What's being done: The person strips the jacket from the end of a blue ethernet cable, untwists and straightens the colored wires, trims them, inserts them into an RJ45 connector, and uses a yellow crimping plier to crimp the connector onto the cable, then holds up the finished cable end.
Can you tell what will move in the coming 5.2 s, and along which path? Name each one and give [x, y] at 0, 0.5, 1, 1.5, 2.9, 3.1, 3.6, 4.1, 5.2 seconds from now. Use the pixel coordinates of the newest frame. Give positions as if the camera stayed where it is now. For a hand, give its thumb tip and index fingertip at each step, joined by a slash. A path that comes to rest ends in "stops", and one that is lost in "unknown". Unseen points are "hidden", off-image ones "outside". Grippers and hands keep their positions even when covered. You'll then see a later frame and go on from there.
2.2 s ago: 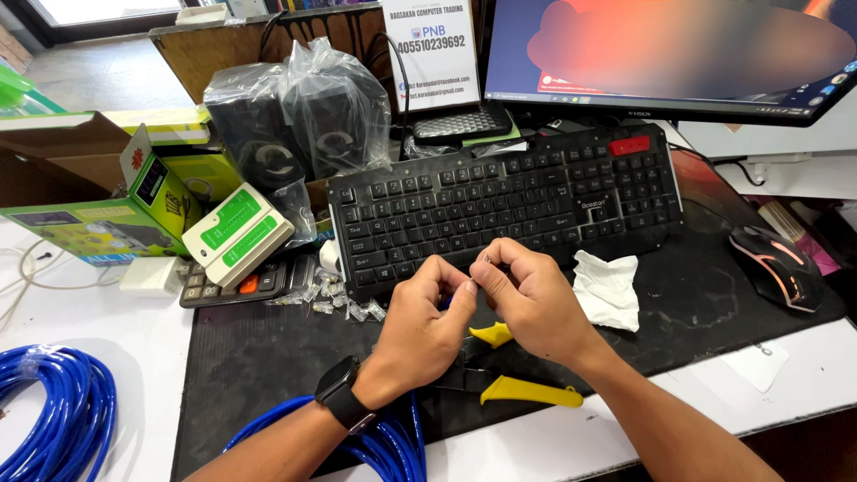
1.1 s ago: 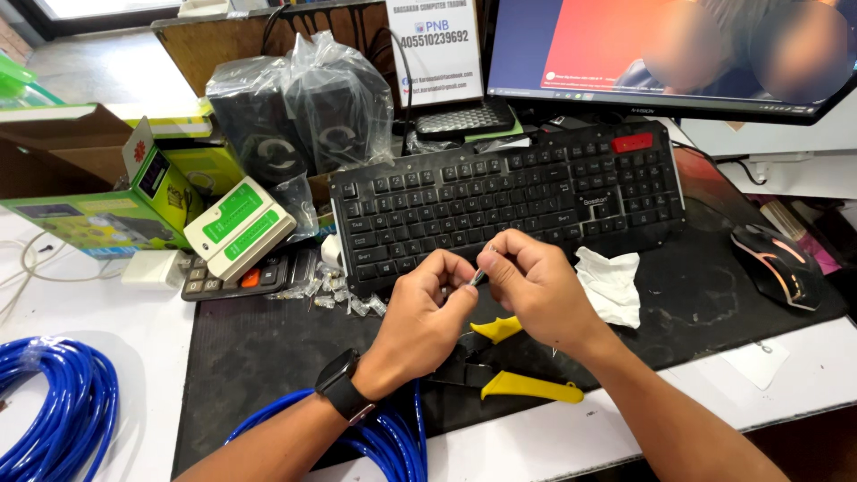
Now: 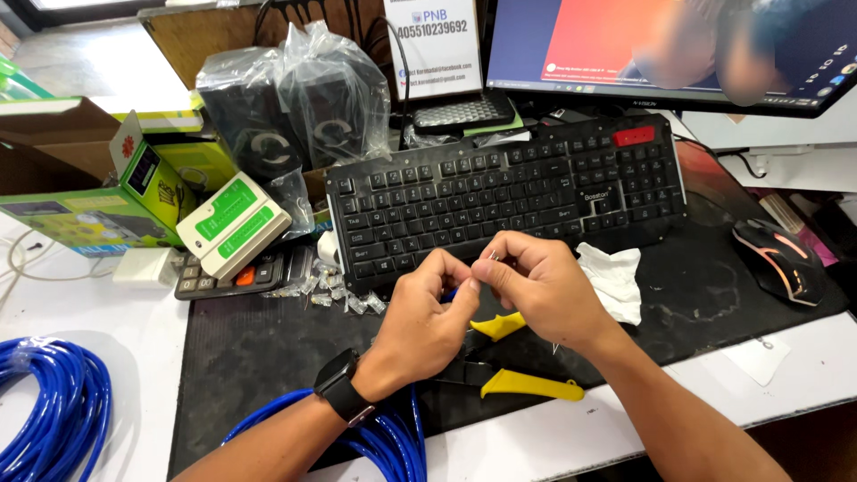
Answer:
blue ethernet cable: [458, 289] [466, 275] [473, 279] [475, 277] [459, 283] [467, 278] [468, 275] [477, 280] [468, 277]
left hand: [477, 283]/[469, 285] [476, 277]/[472, 278] [480, 282]/[478, 279] [474, 282]/[477, 270] [474, 279]/[469, 281] [462, 269]/[469, 267] [472, 276]/[475, 273] [474, 280]/[473, 277] [476, 279]/[466, 283]

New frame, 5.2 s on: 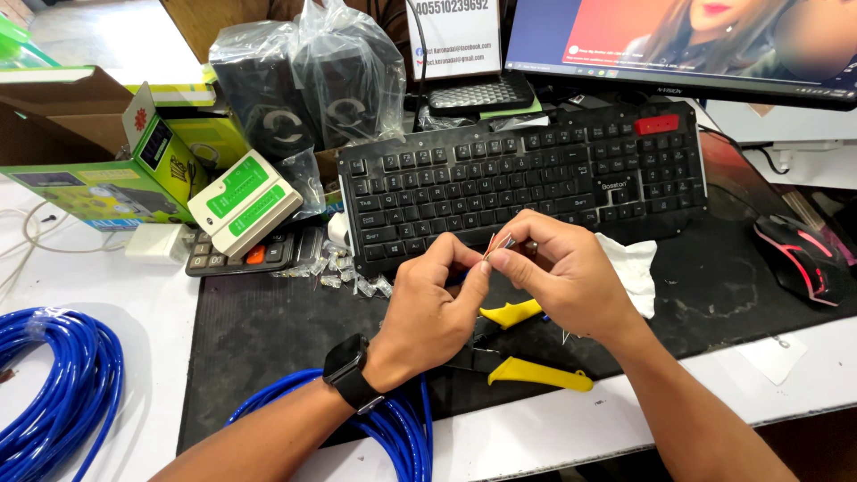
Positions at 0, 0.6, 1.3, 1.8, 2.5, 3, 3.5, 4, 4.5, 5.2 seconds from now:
blue ethernet cable: [478, 264] [481, 268] [465, 261] [459, 276] [462, 271] [461, 276] [461, 275] [465, 272] [455, 278] [458, 274]
left hand: [486, 266]/[476, 270] [487, 272]/[481, 273] [472, 262]/[466, 269] [478, 266]/[459, 278] [480, 260]/[472, 265] [485, 266]/[466, 275] [481, 265]/[473, 274] [477, 268]/[469, 274] stops
right hand: [495, 256]/[498, 260] [504, 254]/[508, 263] [485, 260]/[476, 258] [483, 251]/[480, 262] [488, 242]/[489, 257] [485, 250]/[488, 261] [486, 244]/[487, 264] [482, 248]/[486, 266] stops

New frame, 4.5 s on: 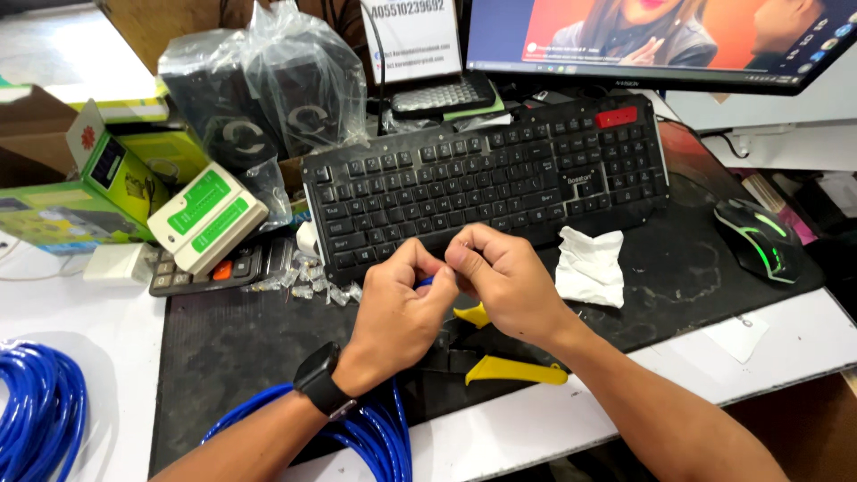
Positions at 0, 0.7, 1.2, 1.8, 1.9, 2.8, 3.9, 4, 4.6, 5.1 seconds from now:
blue ethernet cable: [431, 280] [434, 275] [445, 257] [435, 263] [437, 268] [443, 268] [440, 263] [438, 263] [441, 266] [457, 276]
yellow-handled crimping plier: [478, 348] [478, 348] [478, 348] [478, 348] [478, 348] [478, 348] [478, 348] [478, 348] [505, 205] [496, 230]
left hand: [451, 268]/[436, 280] [451, 266]/[442, 277] [453, 252]/[451, 262] [448, 255]/[444, 267] [451, 260]/[447, 269] [457, 260]/[458, 264] [453, 258]/[450, 264] [452, 256]/[449, 264] [456, 257]/[454, 268] [476, 274]/[469, 279]
right hand: [452, 253]/[454, 270] [454, 254]/[460, 267] [520, 407]/[474, 299] [493, 356]/[484, 285] [488, 291]/[477, 250] [491, 267]/[462, 248] [526, 400]/[475, 279] [523, 388]/[483, 289] [562, 237]/[518, 230] [524, 289]/[497, 272]

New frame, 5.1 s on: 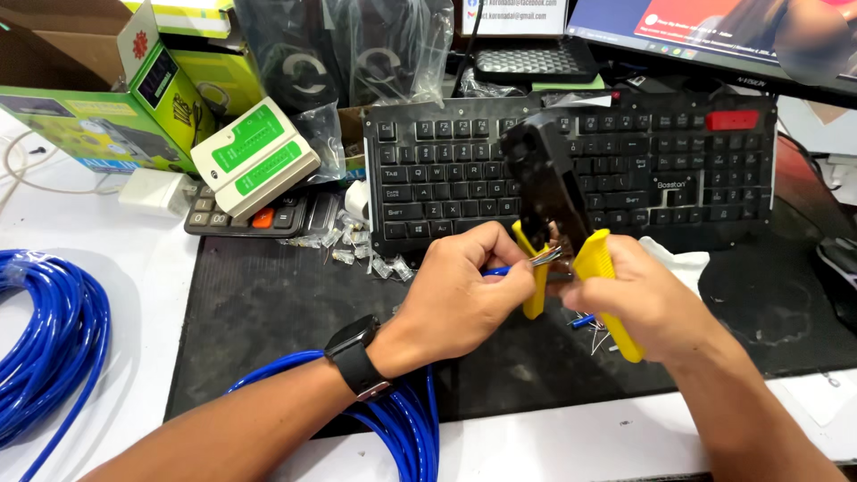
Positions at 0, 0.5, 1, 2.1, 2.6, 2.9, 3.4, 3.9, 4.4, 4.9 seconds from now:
blue ethernet cable: [506, 269] [495, 267] [494, 264] [494, 263] [498, 256] [497, 257] [488, 261] [500, 253] [486, 264] [486, 261]
yellow-handled crimping plier: [562, 228] [541, 239] [538, 242] [532, 236] [534, 234] [532, 234] [527, 238] [534, 234] [537, 233] [530, 236]
left hand: [528, 271]/[518, 274] [513, 270]/[510, 271] [514, 265]/[511, 267] [514, 263]/[506, 266] [512, 254]/[503, 268] [516, 254]/[507, 266] [509, 259]/[502, 265] [508, 247]/[508, 261] [520, 252]/[514, 253] [512, 256]/[506, 257]
right hand: [575, 296]/[546, 271] [538, 306]/[522, 280] [541, 304]/[517, 266] [526, 295]/[516, 267] [522, 288]/[510, 266] [523, 291]/[515, 269] [517, 289]/[509, 267] stops

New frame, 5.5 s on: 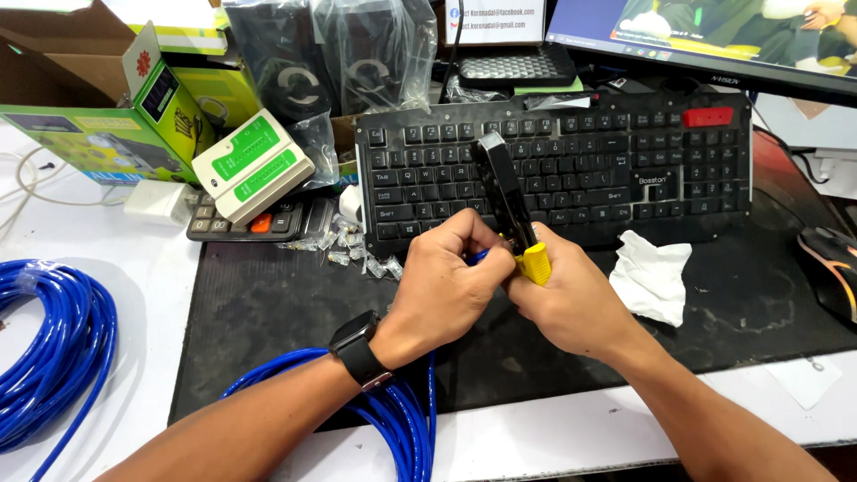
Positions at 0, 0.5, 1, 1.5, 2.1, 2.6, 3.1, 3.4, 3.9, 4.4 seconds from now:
blue ethernet cable: [481, 256] [491, 252] [478, 257] [480, 258] [485, 264] [486, 263] [491, 263] [477, 254] [456, 246] [453, 247]
yellow-handled crimping plier: [521, 233] [524, 232] [519, 239] [522, 238] [530, 239] [529, 244] [531, 247] [547, 228] [575, 300] [591, 287]
left hand: [504, 252]/[495, 255] [500, 248]/[502, 253] [500, 252]/[489, 261] [497, 256]/[490, 263] [508, 254]/[495, 261] [509, 258]/[497, 264] [513, 259]/[498, 264] [498, 248]/[488, 259] [475, 239]/[466, 252] [469, 241]/[465, 251]
right hand: [507, 279]/[500, 261] [509, 278]/[504, 265] [505, 275]/[508, 262] [507, 277]/[512, 264] [517, 273]/[509, 264] [518, 276]/[510, 263] [521, 278]/[507, 261] [524, 287]/[517, 237] [589, 356]/[563, 271] [480, 306]/[468, 269]

